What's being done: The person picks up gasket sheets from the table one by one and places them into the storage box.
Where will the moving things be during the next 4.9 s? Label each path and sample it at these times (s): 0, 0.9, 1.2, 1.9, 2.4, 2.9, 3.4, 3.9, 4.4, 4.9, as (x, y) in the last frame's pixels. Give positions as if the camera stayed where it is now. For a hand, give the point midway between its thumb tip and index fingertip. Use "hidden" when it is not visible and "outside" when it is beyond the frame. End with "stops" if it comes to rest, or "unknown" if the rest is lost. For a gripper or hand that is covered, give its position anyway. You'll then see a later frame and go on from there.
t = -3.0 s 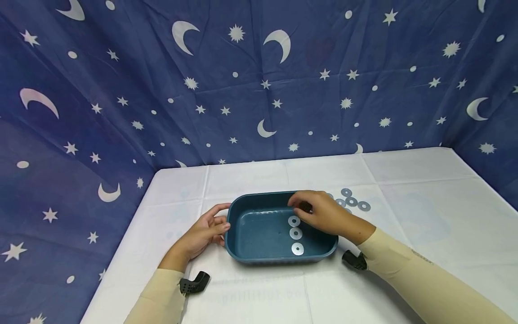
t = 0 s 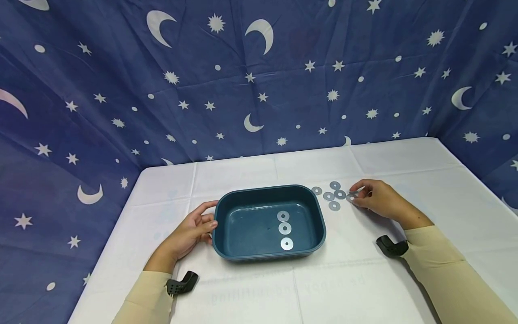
silver metal gasket washer: (353, 197) (352, 199) (352, 199) (352, 199) (351, 200) (347, 200) (341, 200) (324, 199) (299, 210) (281, 220)
right hand: (351, 197) (352, 201) (351, 201) (351, 201) (351, 200) (348, 200) (342, 198) (326, 199) (299, 209) (281, 218)

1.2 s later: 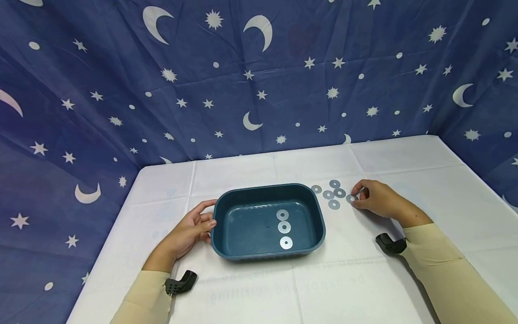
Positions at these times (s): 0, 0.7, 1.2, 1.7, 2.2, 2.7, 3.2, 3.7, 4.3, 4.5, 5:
silver metal gasket washer: (352, 198) (352, 198) (351, 199) (347, 199) (341, 199) (323, 198) (298, 209) (280, 220) (270, 229) (270, 233) (271, 236)
right hand: (351, 200) (351, 200) (351, 199) (348, 198) (342, 197) (325, 198) (298, 208) (281, 217) (270, 227) (270, 229) (271, 232)

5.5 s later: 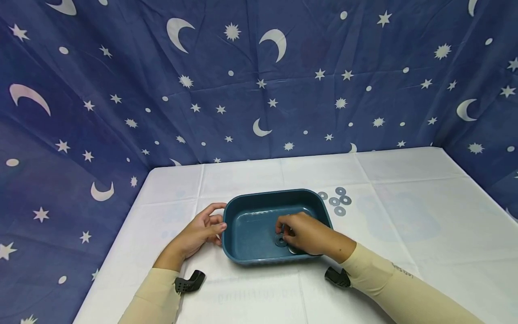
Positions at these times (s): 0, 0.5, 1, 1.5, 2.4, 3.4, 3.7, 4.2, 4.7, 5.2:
right hand: (279, 236) (279, 236) (279, 236) (278, 225) (322, 199) (341, 198) (340, 202) (339, 207) (340, 211) (340, 212)

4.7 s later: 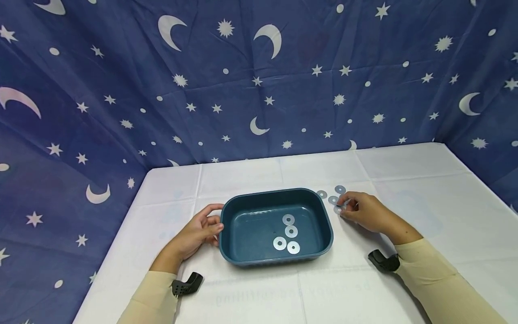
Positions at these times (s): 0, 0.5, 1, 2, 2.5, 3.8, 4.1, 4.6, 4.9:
silver metal gasket washer: (339, 210) (339, 210) (340, 212) (341, 213) (339, 214) (335, 208) (329, 206) (307, 207) (294, 205)
right hand: (339, 210) (340, 211) (340, 213) (341, 214) (340, 214) (335, 208) (328, 206) (307, 206) (294, 205)

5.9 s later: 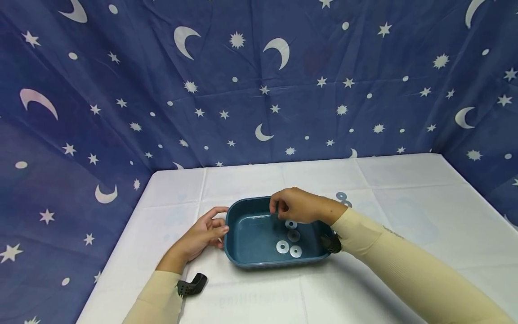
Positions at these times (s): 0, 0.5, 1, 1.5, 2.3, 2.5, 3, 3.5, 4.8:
silver metal gasket washer: (274, 218) (270, 225) (268, 231) stops
right hand: (276, 216) (269, 222) (267, 228) (268, 231) (268, 224) (274, 214) (313, 199) (332, 197) (345, 205)

